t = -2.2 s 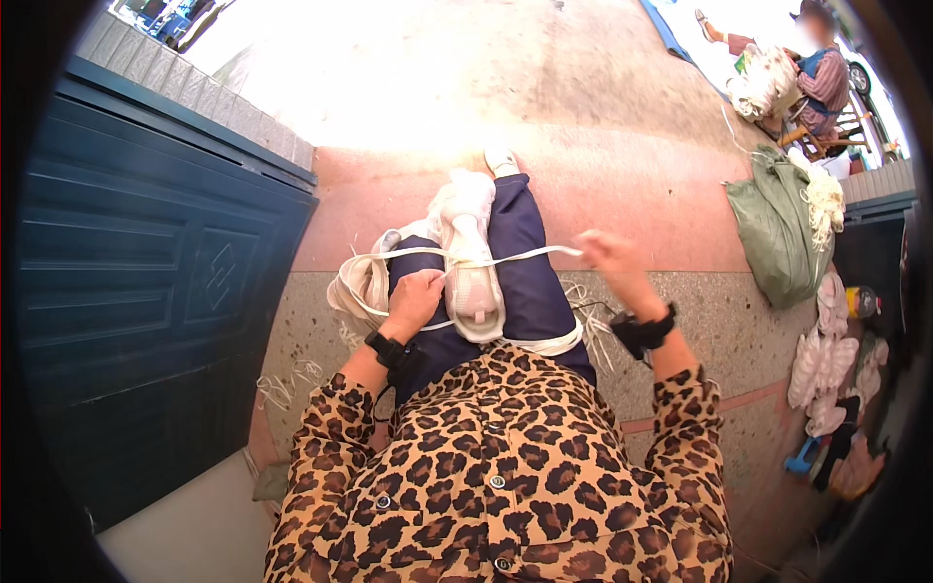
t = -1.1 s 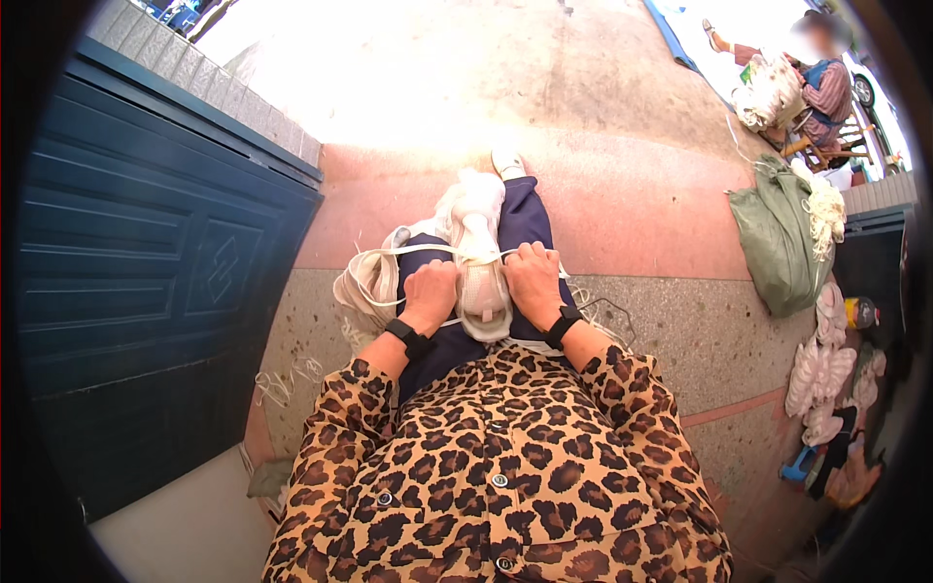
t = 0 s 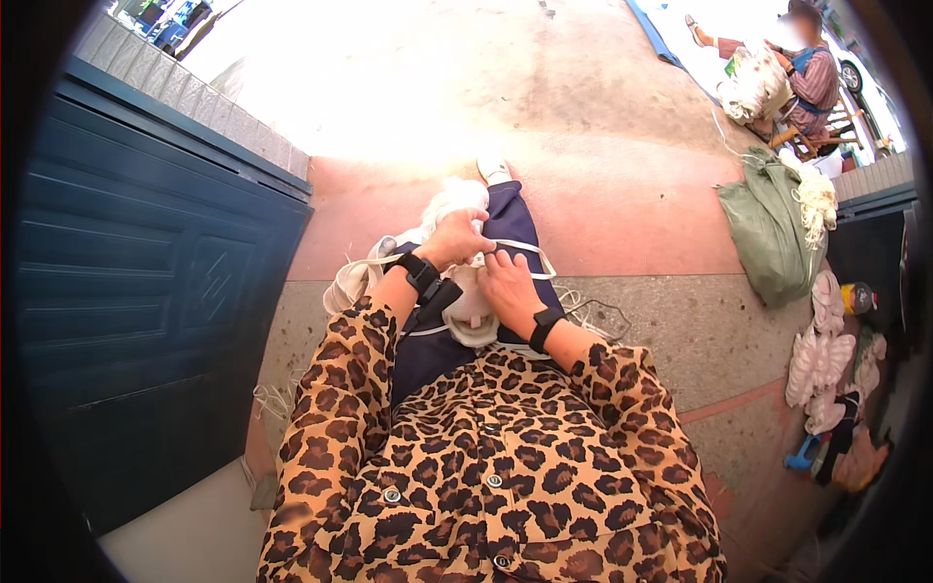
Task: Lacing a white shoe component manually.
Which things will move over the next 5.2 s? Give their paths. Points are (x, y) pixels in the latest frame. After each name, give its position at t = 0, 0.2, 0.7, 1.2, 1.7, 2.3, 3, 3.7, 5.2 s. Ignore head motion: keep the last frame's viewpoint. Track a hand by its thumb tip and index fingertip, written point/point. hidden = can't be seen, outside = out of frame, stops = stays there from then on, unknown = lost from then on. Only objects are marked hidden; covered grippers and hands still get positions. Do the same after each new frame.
white shoe upper: (469, 299) (471, 291) (468, 288) (464, 283) (463, 276) (462, 289) stops
white shoelace: (503, 245) (496, 241) (487, 271) (466, 271) (457, 272) (457, 279) (468, 280) (459, 277) (465, 272)
left hand: (492, 246)/(486, 221) (495, 239)/(485, 218) (460, 244)/(459, 231) (442, 277)/(441, 253) (431, 271)/(433, 255) (433, 260)/(429, 245) (433, 254)/(439, 265) (417, 273)/(420, 280) (463, 276)/(466, 292)
right hand: (490, 282)/(490, 278) (491, 272)/(486, 268) (781, 169)/(763, 157) (460, 314)/(464, 323) (458, 289)/(461, 287) (760, 216)/(757, 242) (695, 202)/(673, 201) (490, 288)/(492, 289) (481, 271)/(479, 263)

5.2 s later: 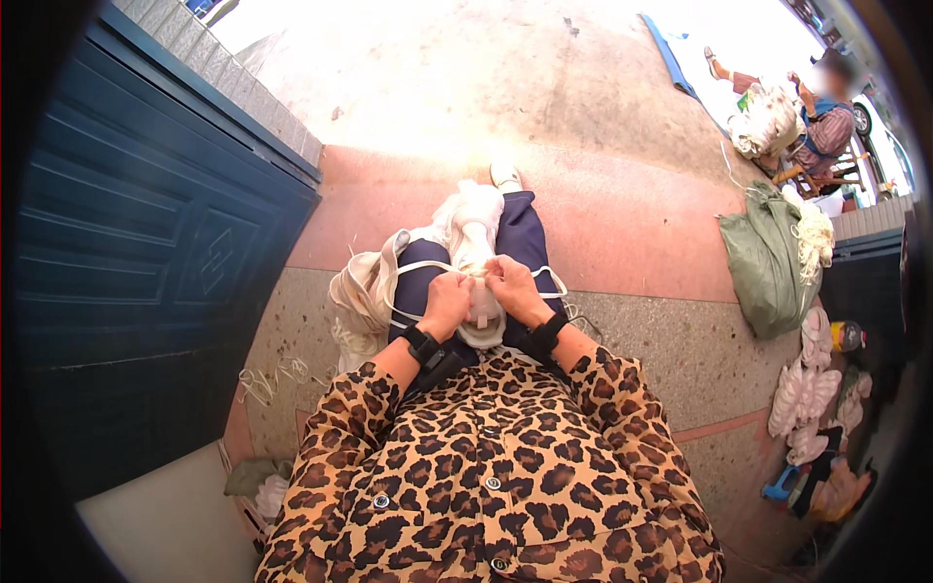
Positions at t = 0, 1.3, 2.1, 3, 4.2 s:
left hand: (474, 277)/(474, 292) (472, 284)/(467, 286) (482, 281)/(473, 282) (482, 278)/(475, 275) (320, 218)/(318, 211)
right hand: (491, 273)/(489, 266) (487, 273)/(482, 277) (482, 280)/(479, 285) (493, 291)/(496, 287) (704, 268)/(703, 265)

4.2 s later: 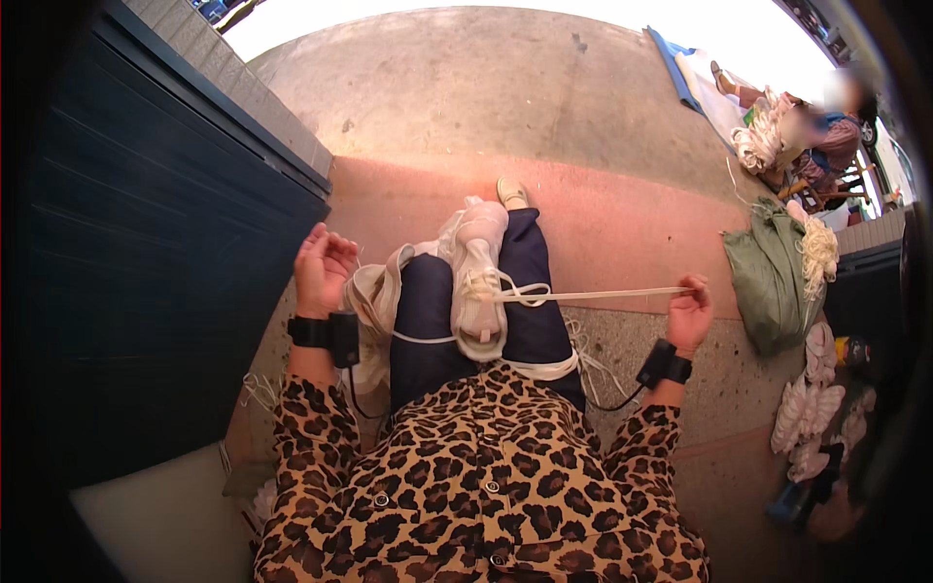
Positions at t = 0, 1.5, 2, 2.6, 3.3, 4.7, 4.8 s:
left hand: (329, 237)/(327, 230) (423, 292)/(426, 297) (465, 299)/(463, 298) (491, 299)/(488, 296) (396, 220)/(406, 224) (450, 307)/(447, 310) (450, 307)/(446, 310)
right hand: (699, 288)/(698, 285) (506, 299)/(503, 295) (502, 297)/(505, 285) (503, 284)/(500, 277) (493, 300)/(489, 288) (509, 312)/(506, 311) (510, 312)/(507, 311)

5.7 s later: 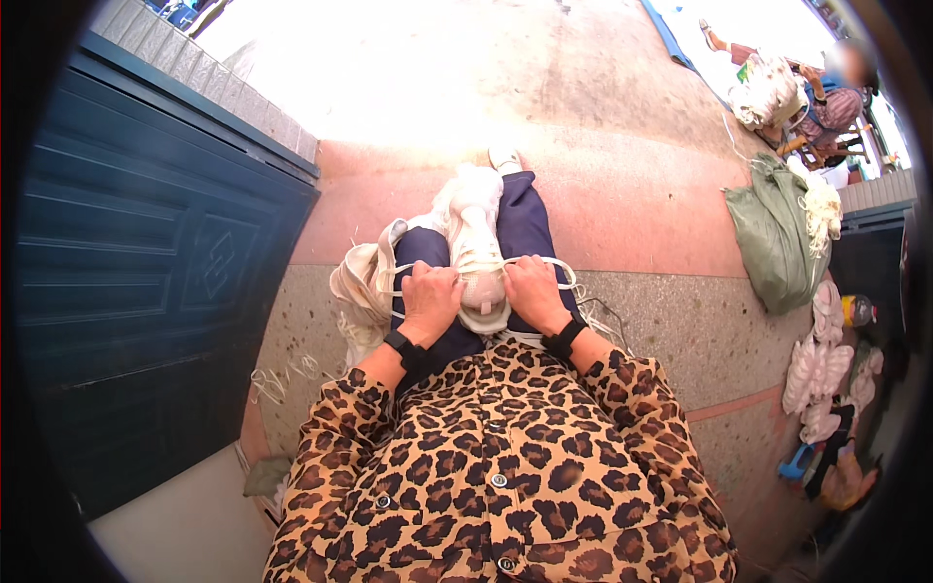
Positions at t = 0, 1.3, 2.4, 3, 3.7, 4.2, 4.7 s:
white shoelace: (480, 267) (524, 267) (469, 266) (474, 271) stops
left hand: (460, 281)/(455, 279) (511, 251)/(500, 238) (448, 253)/(451, 255) (479, 255)/(481, 244) (323, 196)/(333, 196) (441, 284)/(439, 283) (443, 291)/(441, 296)
right hand: (504, 279)/(510, 275) (672, 220)/(681, 210) (468, 284)/(470, 280) (633, 248)/(649, 249) (566, 237)/(560, 236) (516, 284)/(519, 286) (509, 290)/(508, 284)

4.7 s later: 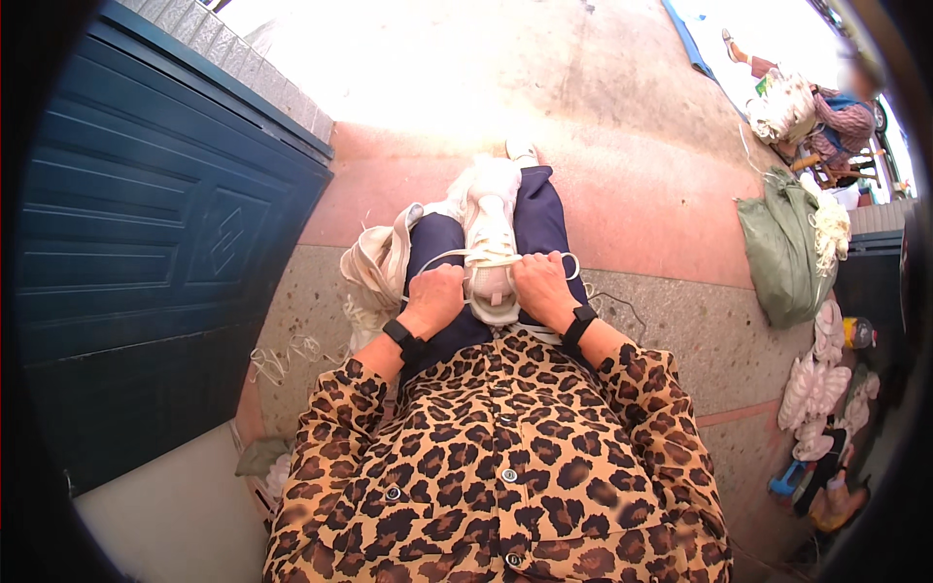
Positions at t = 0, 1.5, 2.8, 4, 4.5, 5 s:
white shoe upper: (491, 265) (493, 267) (448, 227) hidden hidden hidden
white shoelace: (491, 257) (491, 254) (512, 256) hidden hidden hidden
white shoe upper: (378, 257) (395, 232) (366, 264) (490, 265) stops
white shoelace: hidden hidden hidden (629, 297) (549, 297) (559, 298)
left hand: (457, 279)/(454, 284) (399, 223)/(387, 212) (404, 262)/(411, 259) (463, 319)/(469, 305) (457, 332)/(473, 327) (462, 323)/(474, 316)
right hand: (523, 282)/(522, 277) (539, 260)/(538, 262) (423, 272)/(426, 261) (616, 291)/(606, 294) (524, 301)/(509, 298) (535, 293)/(519, 292)

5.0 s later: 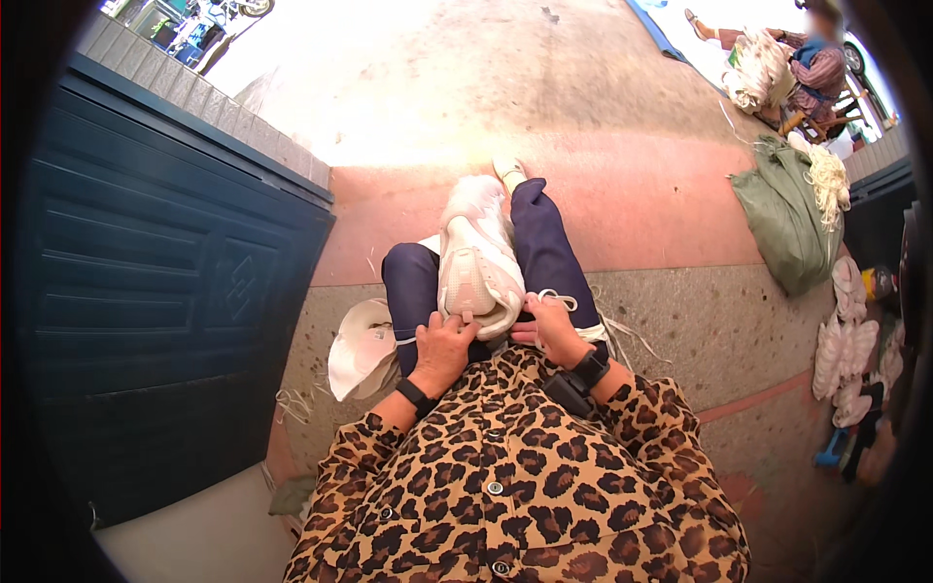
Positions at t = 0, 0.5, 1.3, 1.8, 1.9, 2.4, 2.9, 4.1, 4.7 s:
white shoelace: (555, 300) (548, 267) (506, 284) (487, 312) (504, 284) (547, 259) (555, 259) (537, 251) (472, 247)
left hand: (462, 336)/(473, 328) (466, 335)/(480, 323) (472, 309)/(459, 308) (498, 290)/(501, 304) (500, 291)/(498, 300) (471, 254)/(467, 251) (480, 256)/(473, 258) (471, 260)/(466, 254) (212, 257)/(210, 267)
right hand: (530, 298)/(515, 301) (520, 286)/(514, 283) (520, 286)/(517, 266) (494, 318)/(498, 323) (503, 290)/(493, 303) (532, 200)/(529, 193) (500, 255)/(500, 253) (487, 251)/(480, 240) (602, 238)/(597, 232)

